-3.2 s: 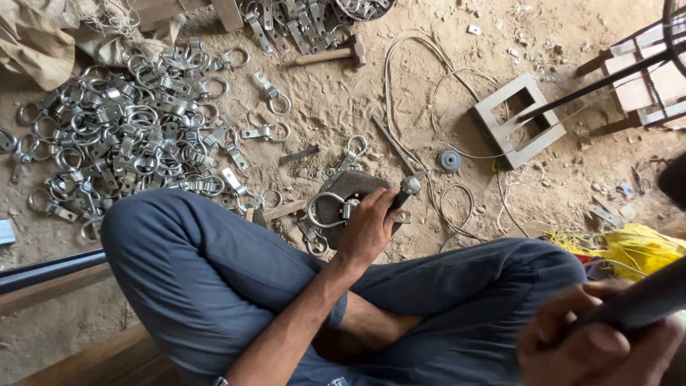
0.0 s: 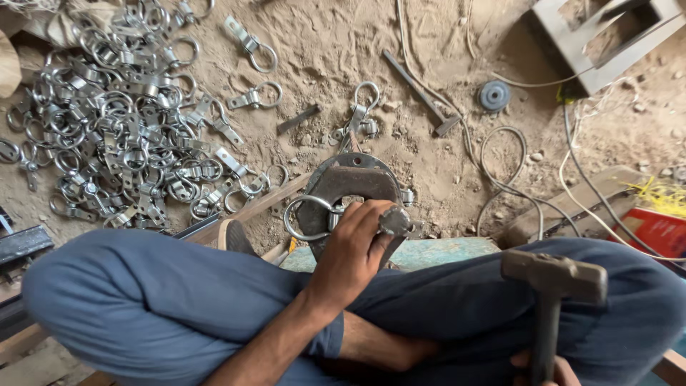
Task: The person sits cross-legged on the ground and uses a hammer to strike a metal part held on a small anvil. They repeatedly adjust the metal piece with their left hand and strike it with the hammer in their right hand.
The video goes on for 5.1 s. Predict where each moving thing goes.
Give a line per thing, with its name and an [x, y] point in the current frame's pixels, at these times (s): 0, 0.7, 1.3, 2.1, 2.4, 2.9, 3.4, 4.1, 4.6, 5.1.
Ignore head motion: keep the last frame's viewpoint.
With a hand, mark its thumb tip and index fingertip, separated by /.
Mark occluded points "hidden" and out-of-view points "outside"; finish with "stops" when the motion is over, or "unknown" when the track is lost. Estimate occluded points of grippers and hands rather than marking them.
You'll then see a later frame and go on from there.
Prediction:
dark-handled steel hammer: [549, 306] outside [560, 344] [589, 366] [586, 365] [573, 365] outside outside outside [543, 336]
steel punch: [386, 229] [416, 225] [375, 216] [372, 234] [384, 242] [388, 244] [403, 235] [407, 234] [365, 221] [290, 168]
left hand: [400, 234]/[396, 207] [417, 238]/[418, 214] [401, 224]/[394, 208] [399, 237]/[400, 219] [399, 241]/[408, 224] [404, 240]/[404, 231] [398, 230]/[409, 216] [403, 239]/[410, 218] [389, 238]/[381, 222] [305, 197]/[282, 174]
right hand: [542, 366]/[524, 358] outside outside/[512, 378] outside outside/[531, 385] outside outside outside outside [520, 383]/[520, 378]

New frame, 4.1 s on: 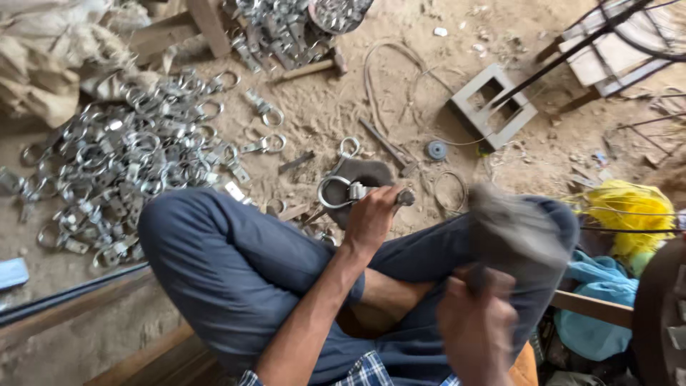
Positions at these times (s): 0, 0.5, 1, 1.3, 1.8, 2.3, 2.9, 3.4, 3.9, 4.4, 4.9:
dark-handled steel hammer: [498, 261] [521, 255] [494, 264] [501, 260] [506, 258] [505, 258] [507, 255] [507, 250] [509, 257] [501, 252] [502, 246]
steel punch: [399, 199] [376, 182] [322, 155] [315, 164] [324, 181] [329, 190] [337, 199] [333, 178] [360, 166] [337, 162] [384, 169]
steel ring with folded strap: [355, 192] [356, 187] [358, 188] [358, 188] [366, 188] [366, 193] [363, 195] [361, 188] [376, 182] [376, 186] [359, 188]
left hand: [396, 204]/[400, 187] [393, 189]/[386, 182] [330, 176]/[316, 159] [325, 179]/[318, 174] [332, 186]/[328, 181] [329, 195]/[330, 187] [337, 221]/[328, 208] [347, 191]/[336, 189] [373, 176]/[370, 171] [361, 172]/[350, 164] [407, 180]/[400, 170]
right hand: [441, 275]/[450, 267] [531, 299]/[501, 291] [488, 299]/[488, 301] [494, 296]/[492, 297] [497, 294]/[492, 296] [498, 293]/[494, 297] [506, 287]/[495, 292] [509, 285]/[494, 288] [510, 284]/[496, 291] [504, 280]/[491, 290] [508, 272]/[494, 287]

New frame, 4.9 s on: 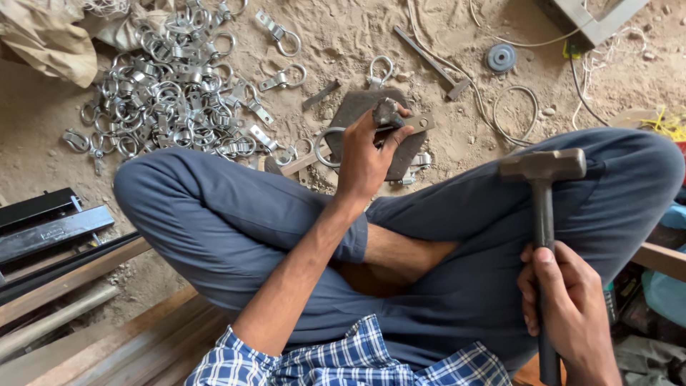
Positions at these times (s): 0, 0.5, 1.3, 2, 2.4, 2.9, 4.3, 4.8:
dark-handled steel hammer: [543, 212] [545, 178] [471, 69] [488, 82] [484, 80] [483, 80] [474, 78] [472, 82]
steel punch: [384, 116] [415, 116] [415, 116] [421, 115] [416, 116] stops
steel ring with folded strap: [354, 143] [354, 136] [381, 129] [359, 131] [357, 131] [353, 132] [358, 130] [352, 134]
left hand: [413, 129]/[407, 116] [425, 125]/[415, 100] [394, 145]/[379, 112] [417, 131]/[407, 108] [418, 127]/[411, 111] [414, 124]/[407, 109] [420, 123]/[412, 108] [427, 126]/[421, 97]
right hand: [544, 248]/[524, 263] [502, 231]/[520, 222] [439, 94]/[458, 89] [451, 91]/[473, 88] [447, 93]/[469, 90] [443, 92]/[469, 92] [435, 95]/[463, 95] [432, 96]/[460, 96]

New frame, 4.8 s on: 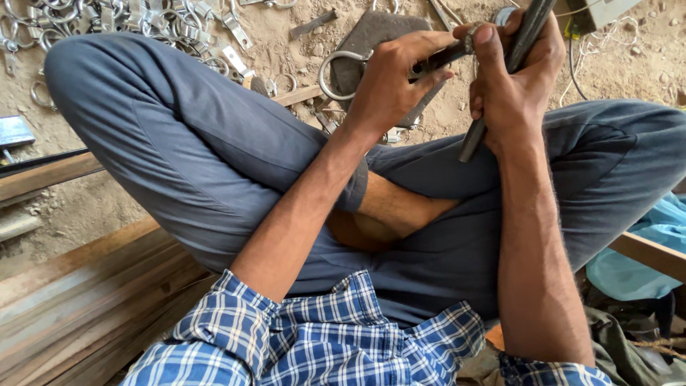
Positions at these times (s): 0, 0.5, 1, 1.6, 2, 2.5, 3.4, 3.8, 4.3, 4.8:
dark-handled steel hammer: [534, 19] [527, 28] [616, 16] [514, 111] outside [514, 178] [558, 196] [550, 187] stops
steel punch: [443, 57] [442, 57] [442, 56] [443, 62] [435, 64] [410, 79] [397, 42] [394, 50] stops
steel ring with folded strap: [362, 73] [362, 74] [363, 76] [365, 73] [358, 74] [354, 66] [377, 51] [374, 42] [375, 38] [377, 36]
left hand: [453, 75]/[455, 37] [460, 71]/[459, 41] [453, 72]/[450, 45] [455, 77]/[452, 45] [447, 73]/[444, 42] [422, 81]/[418, 64] [428, 55]/[425, 32] [426, 55]/[425, 39] stops
right hand: [484, 30]/[510, 38] [478, 35]/[504, 43] [607, 63]/[553, 61] [495, 145]/[484, 156] [666, 209]/[676, 188] [516, 222]/[477, 222] [570, 223]/[522, 229] [562, 217]/[517, 224] [564, 207]/[516, 223] [566, 213]/[517, 223]

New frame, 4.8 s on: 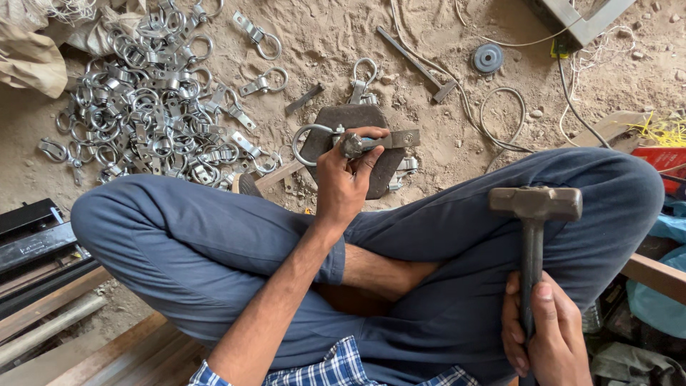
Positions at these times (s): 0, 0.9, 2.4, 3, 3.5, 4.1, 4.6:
dark-handled steel hammer: [532, 247] [530, 249] [535, 252] [528, 252] [528, 252] [487, 248] [510, 244]
steel punch: [353, 147] [363, 151] [363, 141] [359, 149] [369, 149] [382, 155] [395, 162]
steel ring with folded strap: [339, 140] [344, 140] [334, 157] [336, 156] [337, 156] [336, 168] [342, 172]
left hand: [383, 148]/[382, 133] [390, 149]/[389, 136] [390, 147]/[387, 133] [387, 152]/[384, 138] [395, 154]/[390, 140] [400, 159]/[394, 140] [403, 169]/[398, 145]
right hand: [548, 279]/[506, 286] [546, 279]/[505, 287] [553, 281]/[509, 288] [549, 283]/[504, 289] [551, 284]/[505, 294] [485, 284]/[478, 294] [448, 276]/[462, 259]

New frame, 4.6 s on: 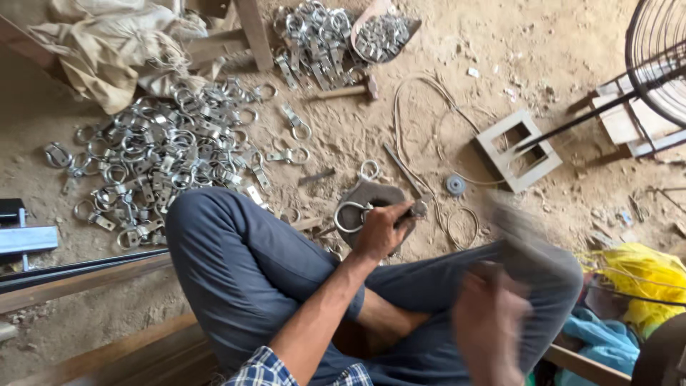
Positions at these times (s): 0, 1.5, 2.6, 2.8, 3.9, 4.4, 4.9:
dark-handled steel hammer: [509, 257] [519, 287] [497, 288] [494, 289] [519, 278] [504, 275] [640, 322]
steel punch: [409, 213] [393, 195] [409, 204] [408, 203] [409, 205] [420, 201] [423, 206]
steel ring with folded strap: [367, 214] [371, 204] [377, 200] [374, 201] [384, 202] [378, 201] [378, 206]
left hand: [415, 219]/[414, 201] [409, 207]/[407, 198] [423, 206]/[423, 196] [421, 207]/[420, 198] [427, 208]/[425, 198] [427, 208]/[427, 195] [429, 214]/[431, 197]
right hand: [468, 280]/[475, 271] [525, 311]/[500, 319] [499, 326]/[488, 315] [504, 332]/[492, 319] [531, 295]/[498, 305] [503, 295]/[487, 308] [539, 277]/[529, 272]

